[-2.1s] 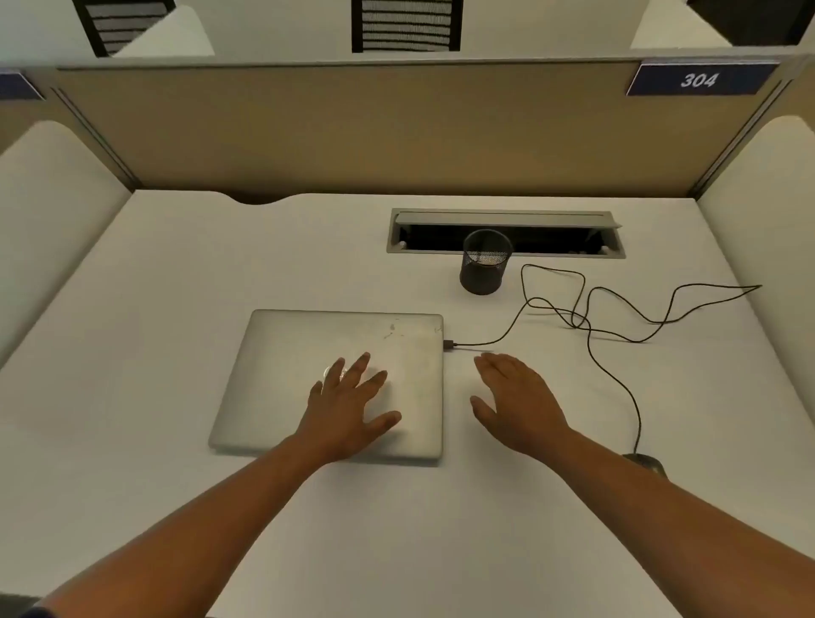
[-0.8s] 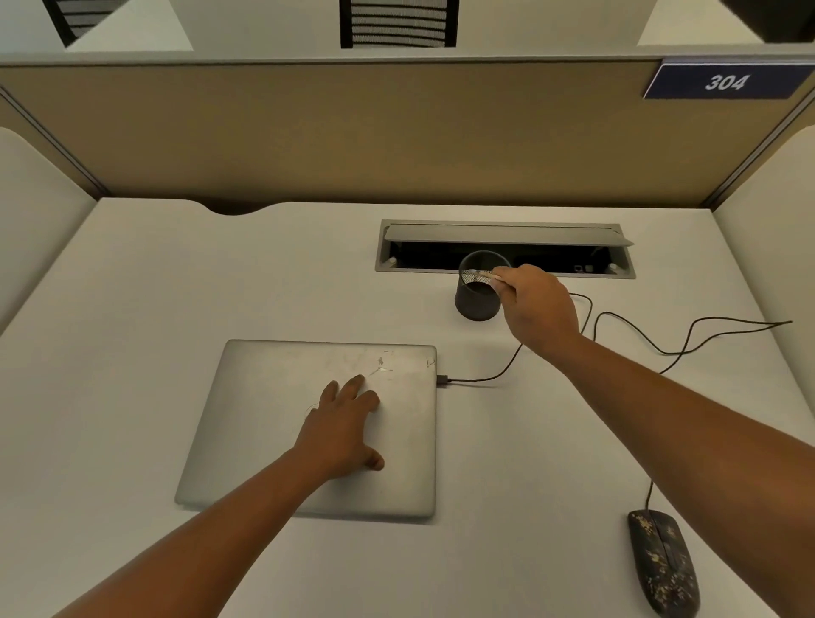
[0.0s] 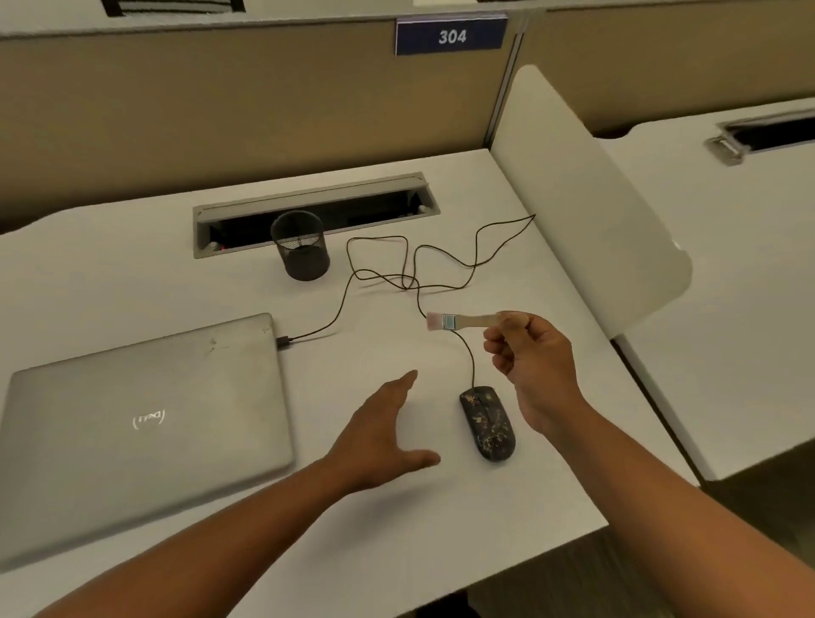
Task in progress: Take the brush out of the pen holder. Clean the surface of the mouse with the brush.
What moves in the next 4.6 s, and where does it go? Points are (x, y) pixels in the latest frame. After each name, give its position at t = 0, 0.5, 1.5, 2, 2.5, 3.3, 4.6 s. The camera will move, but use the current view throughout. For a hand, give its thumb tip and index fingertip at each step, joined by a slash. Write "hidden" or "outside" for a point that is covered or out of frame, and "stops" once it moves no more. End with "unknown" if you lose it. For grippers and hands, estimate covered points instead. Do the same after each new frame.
small wooden-handled brush: (475, 321) (582, 392) (707, 599) outside outside outside outside
black wired mouse: (488, 423) (497, 426) (556, 546) outside outside outside outside
left hand: (446, 460)/(416, 366) (512, 473)/(464, 365) (549, 611)/(558, 448) outside outside outside outside
right hand: (510, 323)/(499, 323) (609, 389)/(598, 391) (747, 597)/(733, 593) outside outside outside outside

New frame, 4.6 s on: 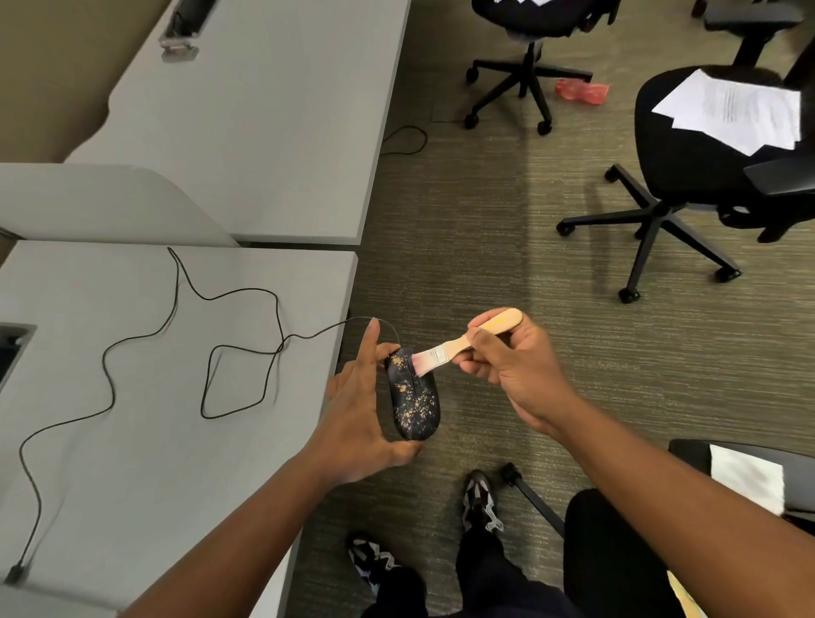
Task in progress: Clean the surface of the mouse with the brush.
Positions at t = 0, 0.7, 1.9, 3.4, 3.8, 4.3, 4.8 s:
small wooden-handled brush: (466, 340) (465, 352) (482, 360) (458, 386) (471, 374) (462, 383) (466, 381)
black wired mouse: (414, 395) (410, 381) (404, 376) (405, 378) (405, 376) (413, 376) (420, 375)
left hand: (425, 452)/(378, 323) (425, 432)/(374, 319) (428, 431)/(363, 307) (426, 428)/(367, 314) (428, 427)/(371, 311) (438, 425)/(380, 315) (444, 430)/(385, 315)
right hand: (473, 332)/(473, 326) (468, 344)/(469, 339) (482, 356)/(482, 350) (460, 387)/(455, 387) (468, 370)/(466, 370) (456, 372)/(450, 373) (462, 372)/(456, 372)

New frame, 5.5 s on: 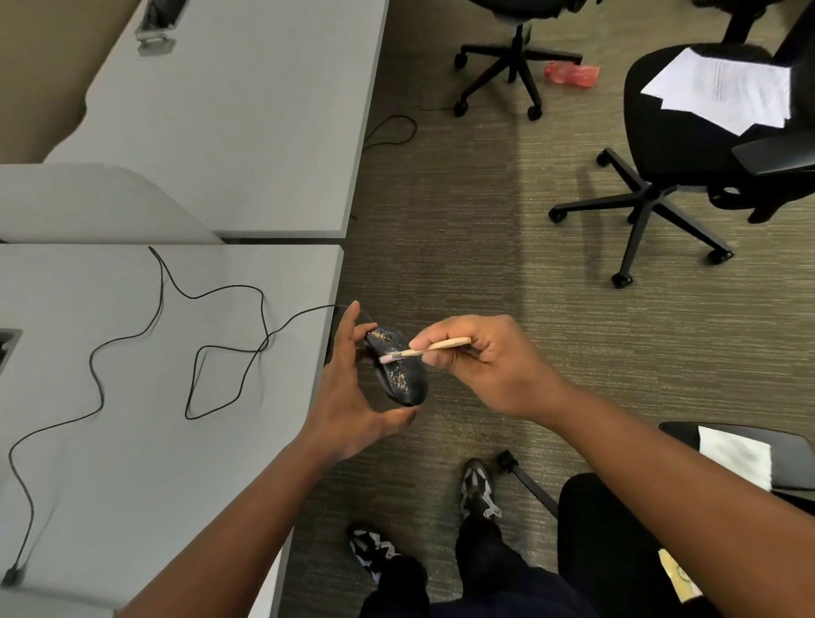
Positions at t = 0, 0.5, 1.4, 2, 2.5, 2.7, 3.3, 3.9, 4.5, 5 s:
small wooden-handled brush: (425, 349) (434, 374) (440, 370) (458, 365) (452, 349) (472, 341) (467, 346) (450, 343) (448, 330) (418, 342)
right hand: (429, 353)/(415, 345) (448, 374)/(427, 376) (440, 370)/(430, 373) (458, 366)/(450, 370) (464, 339)/(458, 334) (478, 331)/(474, 327) (469, 340)/(465, 338) (458, 339)/(453, 330) (449, 316)/(446, 313) (425, 350)/(411, 346)

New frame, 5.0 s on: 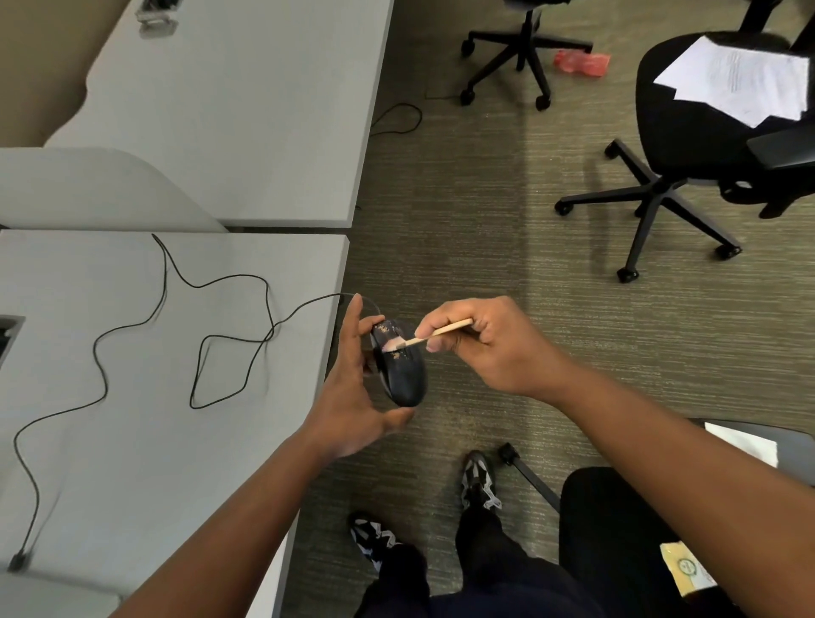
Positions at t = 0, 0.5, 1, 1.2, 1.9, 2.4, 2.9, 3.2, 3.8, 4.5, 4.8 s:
small wooden-handled brush: (428, 335) (468, 355) (448, 321) (451, 340) (440, 316) (444, 306) (452, 307) (452, 298) (449, 306) (434, 319) (437, 312)
black wired mouse: (399, 364) (396, 357) (403, 359) (400, 358) (411, 372) (419, 378) (415, 374) (416, 376) stops
left hand: (410, 416)/(361, 298) (414, 411)/(361, 298) (418, 414)/(369, 296) (414, 413)/(365, 301) (422, 428)/(384, 306) (425, 434)/(374, 310) (420, 437)/(395, 317) (419, 437)/(384, 312) (421, 432)/(371, 307) (423, 430)/(362, 307) (424, 430)/(363, 306)
right hand: (434, 343)/(421, 339) (472, 366)/(463, 366) (452, 332)/(437, 321) (455, 351)/(439, 344) (440, 308)/(450, 303) (446, 310)/(447, 308) (455, 304)/(460, 297) (451, 301)/(456, 298) (447, 310)/(450, 307) (433, 323)/(429, 322) (436, 316)/(434, 317)

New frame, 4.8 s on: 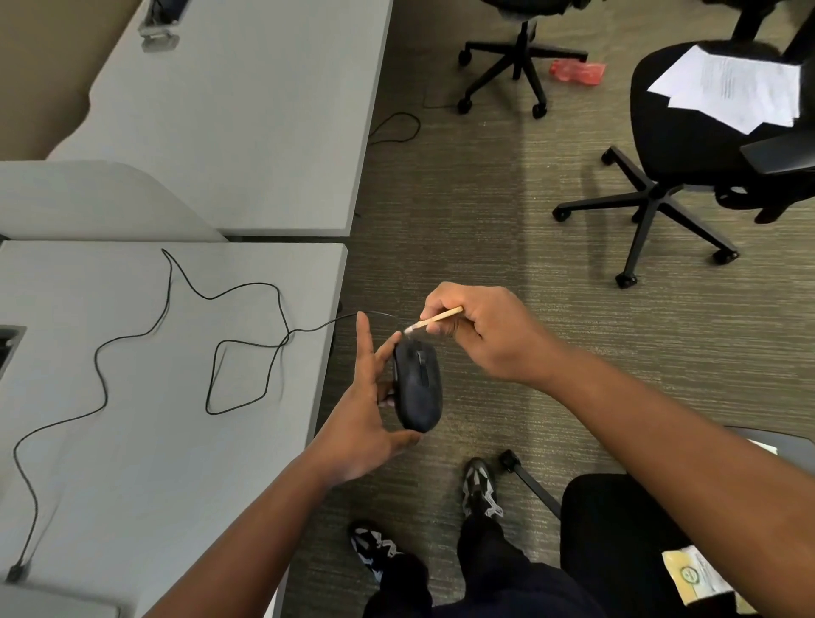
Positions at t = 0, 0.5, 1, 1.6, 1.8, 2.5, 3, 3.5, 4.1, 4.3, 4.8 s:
small wooden-handled brush: (433, 320) (433, 316) (453, 318) (417, 332) (418, 327) (445, 311) (444, 305) (445, 346) (449, 332) (443, 353) (445, 347)
black wired mouse: (418, 385) (415, 387) (413, 388) (413, 389) (414, 391) (409, 385) (415, 389) (408, 387) (409, 391) (413, 392) (415, 401)
left hand: (421, 437)/(360, 314) (419, 440)/(358, 314) (425, 444)/(352, 315) (426, 442)/(351, 319) (427, 444)/(354, 321) (418, 440)/(365, 317) (420, 443)/(366, 316) (418, 441)/(364, 315) (418, 444)/(365, 317) (419, 444)/(367, 318) (422, 457)/(374, 328)
right hand: (432, 324)/(430, 325) (432, 323)/(434, 322) (448, 314)/(455, 314) (418, 333)/(416, 334) (417, 330)/(418, 333) (440, 312)/(445, 307) (440, 298)/(446, 303) (444, 333)/(441, 344) (448, 325)/(439, 336) (440, 338)/(435, 353) (445, 331)/(442, 349)

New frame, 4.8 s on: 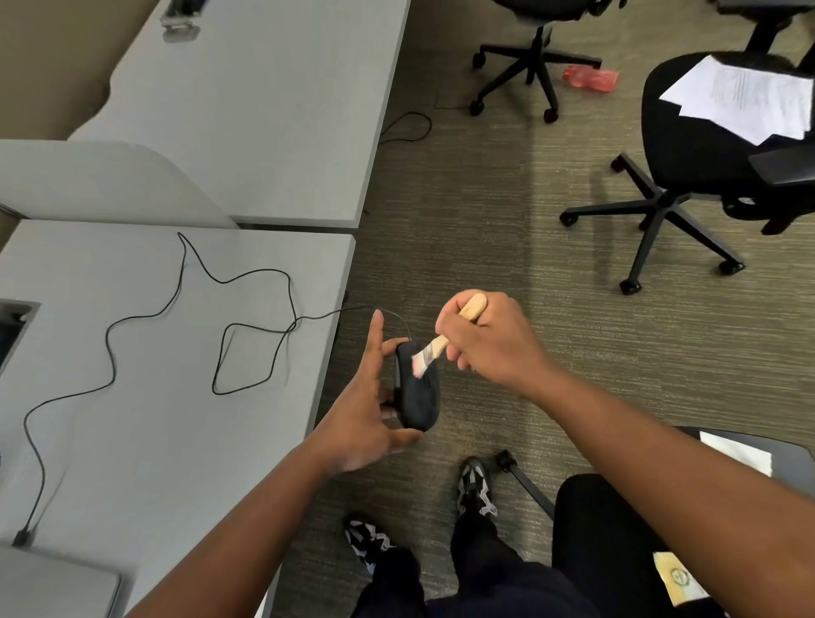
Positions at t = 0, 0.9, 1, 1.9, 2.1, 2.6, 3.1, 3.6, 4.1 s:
small wooden-handled brush: (448, 334) (447, 319) (456, 308) (466, 322) (464, 311) (458, 329) (452, 309) (464, 312) (457, 310)
left hand: (421, 440)/(380, 313) (420, 433)/(387, 311) (421, 433)/(392, 312) (420, 427)/(391, 307) (421, 431)/(394, 310) (423, 435)/(398, 314) (424, 434)/(399, 310) (421, 434)/(397, 310) (423, 441)/(394, 316)
right hand: (449, 318)/(445, 335) (449, 306)/(440, 318) (460, 300)/(449, 311) (468, 305)/(460, 319) (465, 299)/(457, 311) (457, 313)/(450, 328) (446, 306)/(441, 307) (456, 312)/(456, 318) (456, 306)/(454, 313)

